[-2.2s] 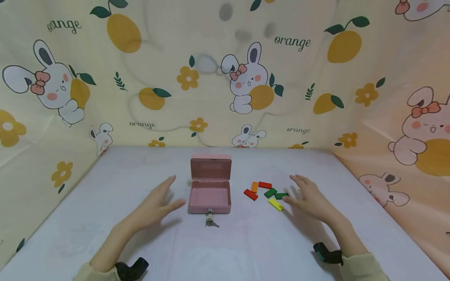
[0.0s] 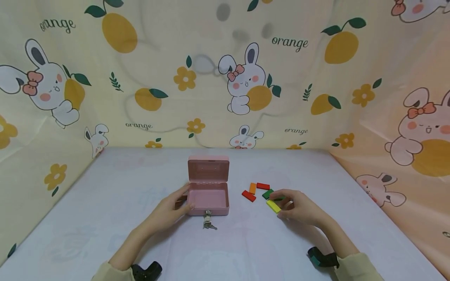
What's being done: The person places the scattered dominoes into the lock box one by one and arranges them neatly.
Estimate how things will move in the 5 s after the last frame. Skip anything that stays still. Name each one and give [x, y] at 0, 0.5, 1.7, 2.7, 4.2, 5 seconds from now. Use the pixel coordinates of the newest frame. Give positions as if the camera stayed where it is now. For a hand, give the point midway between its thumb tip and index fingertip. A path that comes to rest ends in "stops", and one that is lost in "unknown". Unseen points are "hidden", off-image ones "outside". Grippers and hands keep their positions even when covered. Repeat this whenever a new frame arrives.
yellow domino: [274, 206] [274, 209] [273, 211] [264, 201] [202, 192] [198, 194]
right hand: [277, 206] [277, 207] [276, 208] [268, 200] [208, 191] [203, 193]

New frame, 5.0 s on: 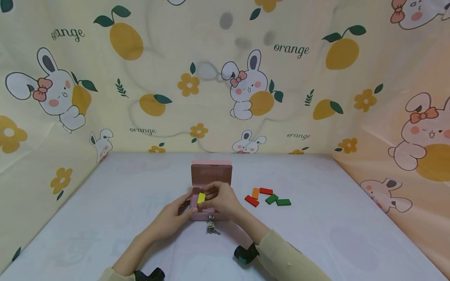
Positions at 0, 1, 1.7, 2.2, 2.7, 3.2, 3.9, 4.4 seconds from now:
right hand: [206, 197] [203, 200] [202, 201] [202, 201] [202, 200] [203, 198] [216, 195] [247, 191]

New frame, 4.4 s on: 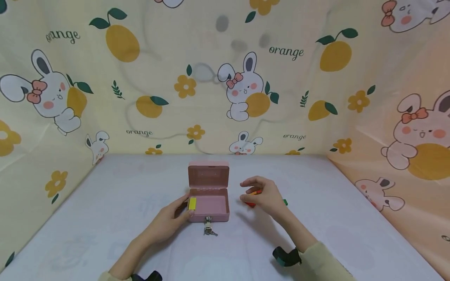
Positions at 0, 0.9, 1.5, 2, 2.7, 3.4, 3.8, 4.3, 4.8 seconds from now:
red domino: [251, 205] [248, 201] [248, 201] [248, 201] [248, 202] [248, 201] [248, 201] [247, 197] [247, 192]
right hand: [244, 191] [252, 198] [251, 200] [252, 201] [252, 200] [252, 200] [252, 199] [251, 195] [250, 190]

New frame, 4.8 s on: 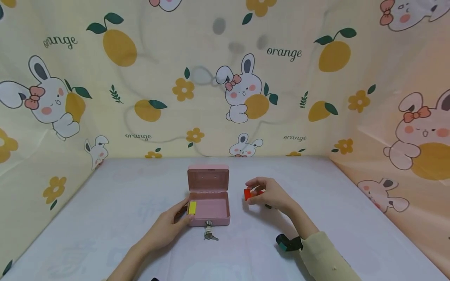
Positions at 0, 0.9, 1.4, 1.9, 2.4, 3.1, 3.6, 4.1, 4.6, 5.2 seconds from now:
red domino: [247, 194] [245, 191] [234, 193] [219, 197] [206, 202] [200, 205] stops
right hand: [250, 192] [247, 191] [235, 192] [222, 196] [211, 201] [203, 204] stops

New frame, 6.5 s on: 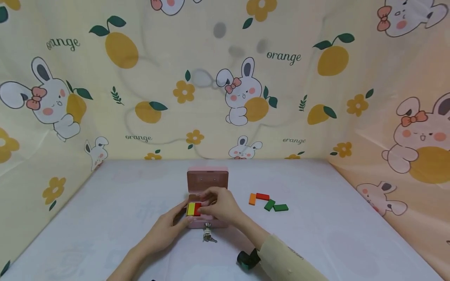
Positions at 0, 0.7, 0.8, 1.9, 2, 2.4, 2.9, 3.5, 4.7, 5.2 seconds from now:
orange domino: [252, 199] [252, 199] [252, 199] [253, 200] [253, 201] [252, 200] [253, 201] [252, 199] [248, 192] [244, 190]
right hand: [204, 204] [234, 198] [246, 193] [257, 198] [256, 199] [256, 199] [256, 199] [255, 195] [250, 191] [247, 191]

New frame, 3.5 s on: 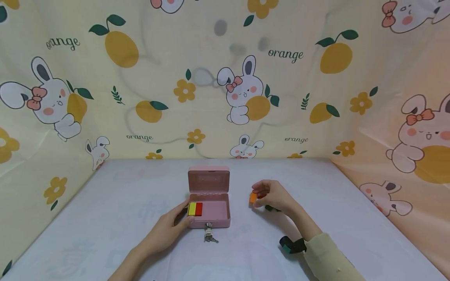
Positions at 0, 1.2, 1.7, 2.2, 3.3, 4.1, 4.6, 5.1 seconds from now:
orange domino: [253, 199] [249, 192] [245, 190] [242, 192] [234, 196] [229, 202] [223, 206] [215, 208]
right hand: [256, 195] [252, 191] [248, 190] [245, 191] [237, 195] [232, 201] [226, 206] [219, 207]

